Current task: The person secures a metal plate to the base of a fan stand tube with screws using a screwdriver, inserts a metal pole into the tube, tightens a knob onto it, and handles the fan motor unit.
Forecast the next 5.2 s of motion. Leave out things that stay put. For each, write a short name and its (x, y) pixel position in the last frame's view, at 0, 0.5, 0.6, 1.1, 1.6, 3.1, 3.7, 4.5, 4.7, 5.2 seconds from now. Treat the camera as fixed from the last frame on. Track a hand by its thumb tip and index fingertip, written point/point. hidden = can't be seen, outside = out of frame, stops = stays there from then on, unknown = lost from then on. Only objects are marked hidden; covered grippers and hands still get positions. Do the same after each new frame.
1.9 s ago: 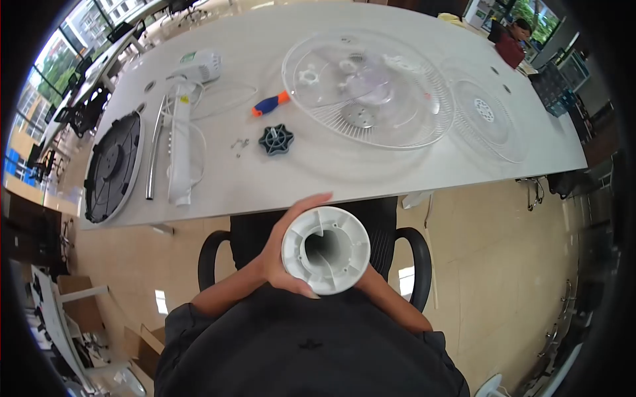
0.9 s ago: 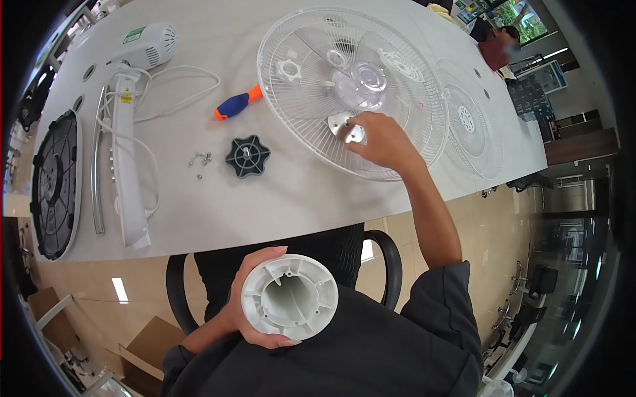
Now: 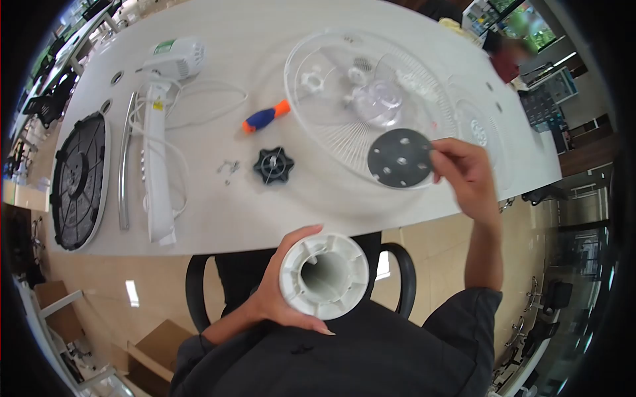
white plastic fan stand tube: (324, 276) (325, 281) (329, 278) (328, 287) (332, 284) (317, 291) (303, 315) (259, 318) (275, 322) (315, 357)
round metal plate with holes: (400, 159) (367, 256) (372, 242) (351, 278) (338, 287) (316, 293) (309, 316) (270, 318) (286, 319) (324, 349)
small silver screw: hidden hidden hidden hidden hidden hidden hidden hidden (215, 159) (324, 348)
left hand: (324, 331)/(316, 227) (321, 329)/(324, 239) (317, 313)/(323, 235) (308, 231)/(344, 245) (295, 233)/(349, 241) (308, 278)/(318, 250) (301, 312)/(309, 270) (265, 338)/(268, 295) (281, 337)/(281, 297) (323, 370)/(325, 332)
right hand: (432, 157)/(424, 150) (394, 235)/(380, 237) (401, 219)/(389, 223) (370, 253)/(361, 257) (355, 269)/(344, 261) (331, 290)/(315, 253) (256, 216)/(253, 202) (226, 158)/(230, 158) (225, 164)/(222, 156) (325, 346)/(324, 344)

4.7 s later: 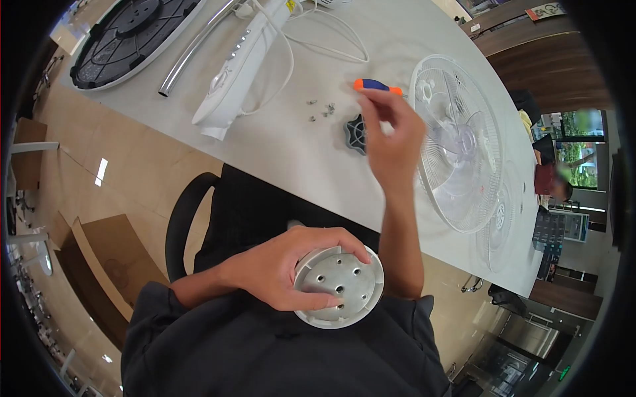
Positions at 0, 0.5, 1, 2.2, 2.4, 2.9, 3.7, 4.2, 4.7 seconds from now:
white plastic fan stand tube: (338, 287) (342, 338) (332, 345) (335, 346) (333, 344) (331, 348) (317, 330) (314, 324) (321, 325)
round metal plate with holes: (339, 288) (343, 340) (333, 347) (335, 347) (335, 346) (332, 350) (319, 332) (316, 326) (322, 326)
small silver screw: (355, 92) (365, 331) (342, 332) (341, 333) (339, 335) (336, 338) (322, 311) (317, 304) (321, 305)
left hand: (335, 307)/(362, 263) (341, 354)/(370, 314) (334, 361)/(363, 318) (332, 360)/(365, 319) (332, 359)/(365, 317) (329, 363)/(362, 322) (317, 347)/(346, 299) (312, 343)/(344, 294) (319, 341)/(345, 294)
right hand: (363, 104)/(363, 95) (363, 329)/(375, 327) (343, 334)/(347, 336) (340, 332)/(355, 330) (337, 333)/(346, 334) (330, 337)/(346, 341) (328, 112)/(333, 109) (334, 98)/(333, 91) (408, 319)/(428, 306)

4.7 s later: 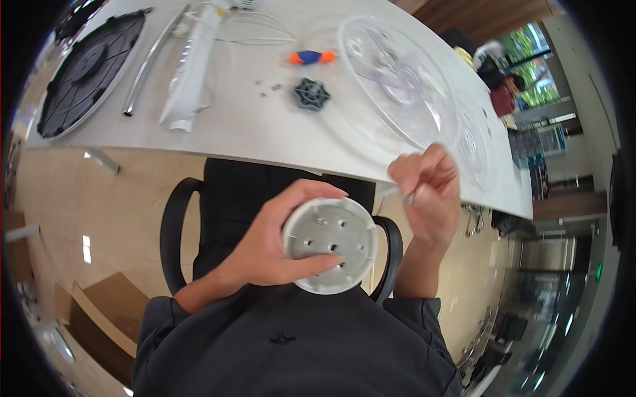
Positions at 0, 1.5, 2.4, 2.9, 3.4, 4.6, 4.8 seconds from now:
white plastic fan stand tube: (330, 245) (351, 260) (349, 262) (338, 258) (341, 261) (346, 253) (357, 261)
round metal plate with holes: (332, 246) (353, 262) (350, 263) (340, 259) (343, 261) (348, 252) (359, 261)
small silver screw: (321, 221) (340, 237) (340, 237) (328, 233) (331, 235) (332, 226) (344, 238)
small silver screw: (409, 199) (378, 258) (379, 258) (372, 254) (370, 261) (380, 247) hidden
small silver screw: hidden hidden hidden hidden hidden (418, 254) (373, 295)
left hand: (336, 265)/(340, 201) (357, 279)/(356, 211) (354, 282)/(358, 216) (345, 280)/(347, 209) (348, 278)/(349, 213) (343, 245)/(346, 200) (352, 251)/(358, 210)
right hand: (409, 192)/(421, 172) (368, 260)/(388, 249) (367, 264)/(383, 252) (364, 260)/(379, 253) (335, 112)/(336, 95) (419, 255)/(428, 243) (370, 300)/(385, 289)

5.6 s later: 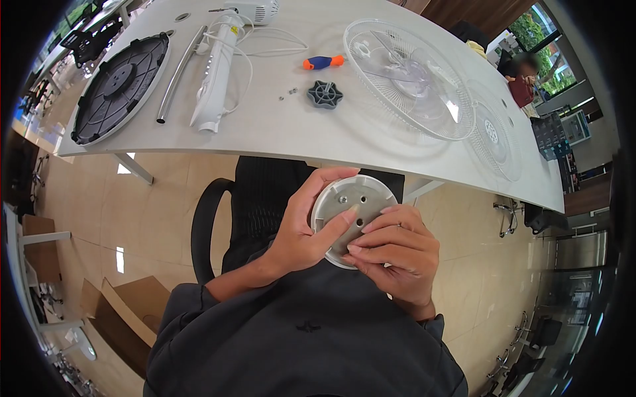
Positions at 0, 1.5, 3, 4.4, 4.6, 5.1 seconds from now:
white plastic fan stand tube: (355, 221) hidden (360, 226) (354, 220) (353, 218) (314, 174)
round metal plate with holes: (358, 221) hidden (362, 226) (356, 219) (356, 218) (317, 175)
small silver screw: (343, 199) hidden (345, 203) (339, 197) (339, 197) (302, 158)
small silver screw: hidden (354, 250) (355, 254) (349, 248) (348, 246) (308, 202)
right hand: (346, 257)/(354, 253) (352, 258)/(363, 248) (354, 260)/(364, 249) (351, 252)/(365, 249) (348, 254)/(362, 247) (317, 61)/(307, 45)

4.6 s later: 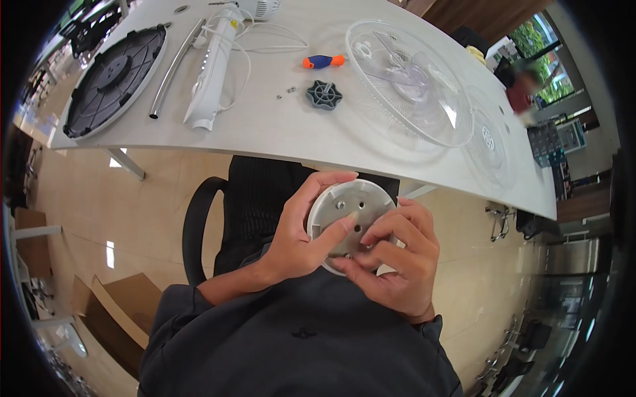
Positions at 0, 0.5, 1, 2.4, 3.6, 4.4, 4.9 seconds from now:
white plastic fan stand tube: (354, 227) (315, 181) (321, 188) (357, 227) (358, 231) (358, 223) (357, 224)
round metal plate with holes: (357, 227) (318, 182) (324, 189) (359, 227) (362, 233) (360, 224) (359, 224)
small silver screw: (340, 205) (302, 163) (308, 170) (344, 204) hidden (342, 196) (340, 198)
small silver screw: hidden (346, 173) (351, 180) (390, 223) hidden (388, 216) (389, 216)
small silver screw: (348, 256) (308, 210) (315, 218) (349, 256) (351, 257) (350, 251) (351, 251)
blue and orange screwdriver: (322, 62) (322, 62) (331, 9) (478, 201) (442, 182) (459, 161) (448, 163)
left hand: (348, 221)/(348, 178) (312, 178)/(312, 140) (321, 186)/(320, 146) (356, 226)/(356, 180) (359, 224)/(358, 179) (354, 218)/(352, 172) (354, 220)/(352, 176)
right hand: (348, 264)/(362, 258) (318, 60)/(309, 43) (340, 12)/outside (461, 254)/(491, 134) (404, 243)/(433, 139) (424, 204)/(452, 102) (411, 234)/(424, 109)

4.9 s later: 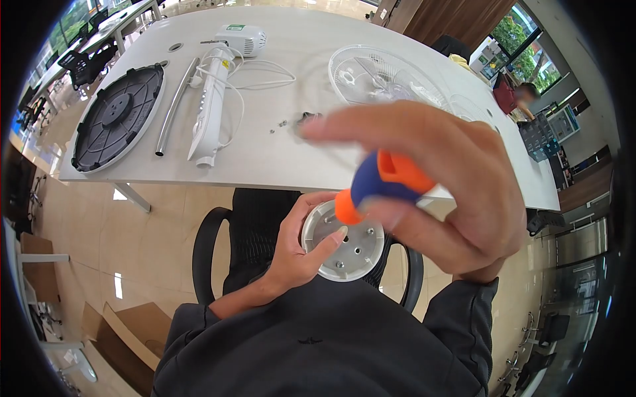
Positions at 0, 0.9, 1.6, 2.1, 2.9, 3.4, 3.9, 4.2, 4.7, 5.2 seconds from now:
round metal plate with holes: (345, 240) (344, 239) (343, 244) (342, 238) (341, 257) (346, 240) stops
blue and orange screwdriver: (381, 185) (375, 183) (384, 197) (367, 191) (373, 209) (479, 209) (478, 219) (478, 214) (467, 199) (469, 216)
right hand: (359, 239)/(356, 149) (340, 233)/(369, 142) (369, 224)/(365, 151) (337, 242)/(348, 141) (337, 249)/(366, 173) (483, 222)/(499, 176) (477, 233)/(494, 186) (481, 229)/(495, 178) (454, 220)/(463, 153) (448, 255)/(471, 189)

